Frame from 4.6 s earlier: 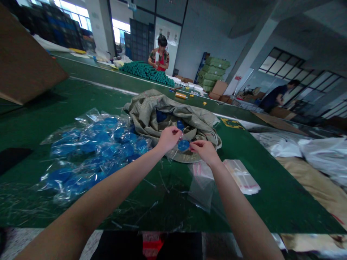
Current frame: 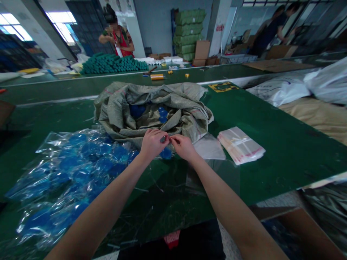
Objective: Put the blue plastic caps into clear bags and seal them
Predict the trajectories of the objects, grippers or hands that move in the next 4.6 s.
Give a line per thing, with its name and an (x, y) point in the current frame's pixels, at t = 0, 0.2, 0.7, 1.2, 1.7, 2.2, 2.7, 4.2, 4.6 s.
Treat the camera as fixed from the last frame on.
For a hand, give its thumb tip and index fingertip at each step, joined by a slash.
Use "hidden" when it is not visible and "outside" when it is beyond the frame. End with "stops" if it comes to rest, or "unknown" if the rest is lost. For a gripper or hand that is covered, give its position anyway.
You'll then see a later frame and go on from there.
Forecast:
blue plastic cap in clear bag: (166, 152) (166, 152) (167, 151) (166, 150) (166, 150) (164, 149) (164, 152) (162, 159) (163, 159)
left hand: (166, 137)/(167, 139) (166, 138)/(167, 139) (143, 126)/(143, 127) (153, 136)/(151, 135) (158, 138)/(159, 138) (156, 138)/(157, 138) (158, 146)/(156, 146) (152, 155)/(155, 156) (151, 157)/(156, 157)
right hand: (171, 140)/(167, 140) (171, 140)/(167, 140) (174, 137)/(173, 139) (174, 135)/(173, 136) (173, 135)/(174, 136) (170, 142)/(173, 137) (169, 147)/(171, 144) (166, 153)/(166, 152) (169, 151)/(166, 152)

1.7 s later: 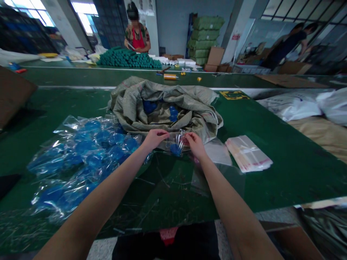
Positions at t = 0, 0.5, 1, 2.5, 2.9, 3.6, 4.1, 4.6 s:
blue plastic cap in clear bag: (176, 148) (174, 147) (174, 149) (171, 156) (172, 156) (171, 155) (172, 151) (171, 152)
left hand: (170, 135)/(170, 136) (167, 135)/(168, 135) (169, 143)/(167, 142) (162, 151)/(165, 152) (161, 152)/(165, 153) (161, 153)/(165, 152) (171, 156)/(170, 148) (166, 159)/(168, 148)
right hand: (185, 135)/(185, 136) (181, 140)/(184, 136) (179, 145)/(182, 143) (176, 151)/(176, 150) (179, 149)/(176, 150) (181, 150)/(175, 152) (179, 152)/(174, 147) (176, 158)/(174, 146)

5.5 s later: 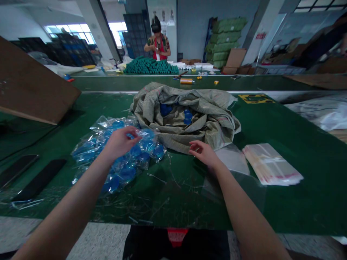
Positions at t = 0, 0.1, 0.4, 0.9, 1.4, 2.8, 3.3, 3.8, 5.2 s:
blue plastic cap in clear bag: (139, 135) (123, 129) (118, 132) hidden hidden hidden hidden hidden hidden
blue plastic cap: (188, 121) (188, 121) (188, 121) (188, 121) (202, 164) (187, 158) (187, 158) (187, 158) (179, 148)
clear plastic bag: (252, 192) (252, 192) (252, 192) (252, 192) (252, 192) (263, 195) (232, 179) (217, 169) (202, 166)
left hand: (141, 138)/(139, 136) (128, 133)/(127, 130) (127, 137)/(122, 130) (185, 123)/(188, 118) (205, 167)/(207, 160) (179, 163)/(177, 162) (175, 164)/(180, 149) (169, 167)/(181, 152) (181, 157)/(181, 146)
right hand: (190, 152)/(189, 145) (190, 151)/(189, 145) (190, 149)/(189, 147) (196, 142)/(200, 150) (256, 131)/(236, 141) (258, 204)/(255, 202) (241, 167)/(239, 167) (221, 159)/(221, 161) (197, 171)/(196, 171)

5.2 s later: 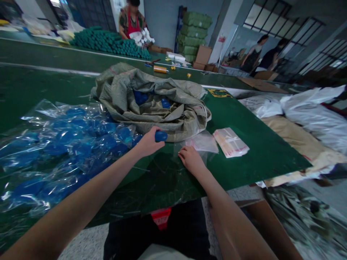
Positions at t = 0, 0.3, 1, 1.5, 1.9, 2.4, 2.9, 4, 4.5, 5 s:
blue plastic cap: (160, 136) (156, 130) (157, 117) (154, 117) (153, 117) (152, 119) (155, 121) (154, 123) (153, 126) (151, 115)
clear plastic bag: (183, 150) (187, 144) (162, 116) (161, 114) (161, 114) (162, 103) (162, 109) (163, 104) (163, 106) (161, 116)
left hand: (164, 143)/(163, 133) (163, 133)/(160, 128) (165, 115)/(164, 118) (164, 113)/(162, 115) (162, 113)/(163, 114) (157, 108)/(157, 112) (158, 111)/(157, 116) (158, 112)/(157, 118) (160, 112)/(158, 119) (157, 110)/(158, 115)
right hand: (179, 155)/(178, 156) (184, 142)/(183, 144) (165, 110)/(164, 112) (163, 109)/(160, 112) (164, 108)/(161, 112) (170, 107)/(170, 111) (166, 112)/(168, 115) (173, 111)/(177, 116) (173, 113)/(177, 118) (168, 118)/(165, 119)

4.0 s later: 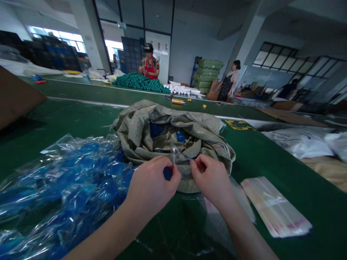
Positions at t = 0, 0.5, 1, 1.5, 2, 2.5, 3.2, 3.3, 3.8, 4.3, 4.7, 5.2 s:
blue plastic cap: (168, 173) (167, 179) (165, 159) (175, 163) (187, 174) (196, 167) (192, 172) (191, 173) (189, 173) (188, 174) (189, 175) (186, 174)
clear plastic bag: (182, 160) (181, 167) (176, 169) (186, 169) (190, 170) (193, 170) (189, 172) (188, 173) (188, 174) (188, 175) (189, 176) (186, 176)
left hand: (175, 166)/(172, 174) (177, 171)/(174, 180) (173, 157)/(173, 162) (182, 159)/(182, 162) (181, 157)/(180, 162) (182, 164)/(179, 169) (181, 165)/(181, 170) (181, 164)/(180, 170) (181, 165)/(181, 171) (184, 169)/(182, 175) (186, 173)/(183, 179) (181, 167)/(179, 173)
right hand: (193, 162)/(198, 170) (193, 167)/(199, 177) (185, 170)/(181, 172) (179, 184)/(183, 167) (192, 185)/(193, 176) (198, 175)/(201, 167) (192, 181)/(195, 168) (191, 182)/(192, 168) (191, 182)/(190, 168) (188, 178)/(189, 170) (187, 176)/(188, 167) (184, 174)/(184, 167)

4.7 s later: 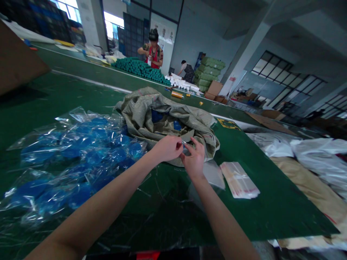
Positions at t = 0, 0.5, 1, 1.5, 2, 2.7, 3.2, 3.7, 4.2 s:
blue plastic cap: (183, 149) (181, 149) (171, 147) (171, 145) (171, 148) (169, 155) (174, 162) (169, 162) (172, 162)
clear plastic bag: (183, 149) (180, 150) (176, 147) (176, 146) (177, 148) (175, 149) (176, 154) stops
left hand: (182, 146)/(179, 151) (178, 142)/(176, 147) (173, 135)/(171, 142) (173, 135)/(171, 142) (174, 137)/(172, 142) (173, 140)/(169, 145) (179, 145)/(176, 147) (178, 143)/(174, 145) (178, 142)/(174, 143)
right hand: (181, 150)/(183, 144) (179, 149)/(179, 145) (180, 144)/(181, 142) (179, 139)/(181, 140) (184, 143)/(183, 146) (182, 138)/(183, 143) (181, 144)/(184, 146) (174, 156)/(179, 155) (175, 152)/(177, 152)

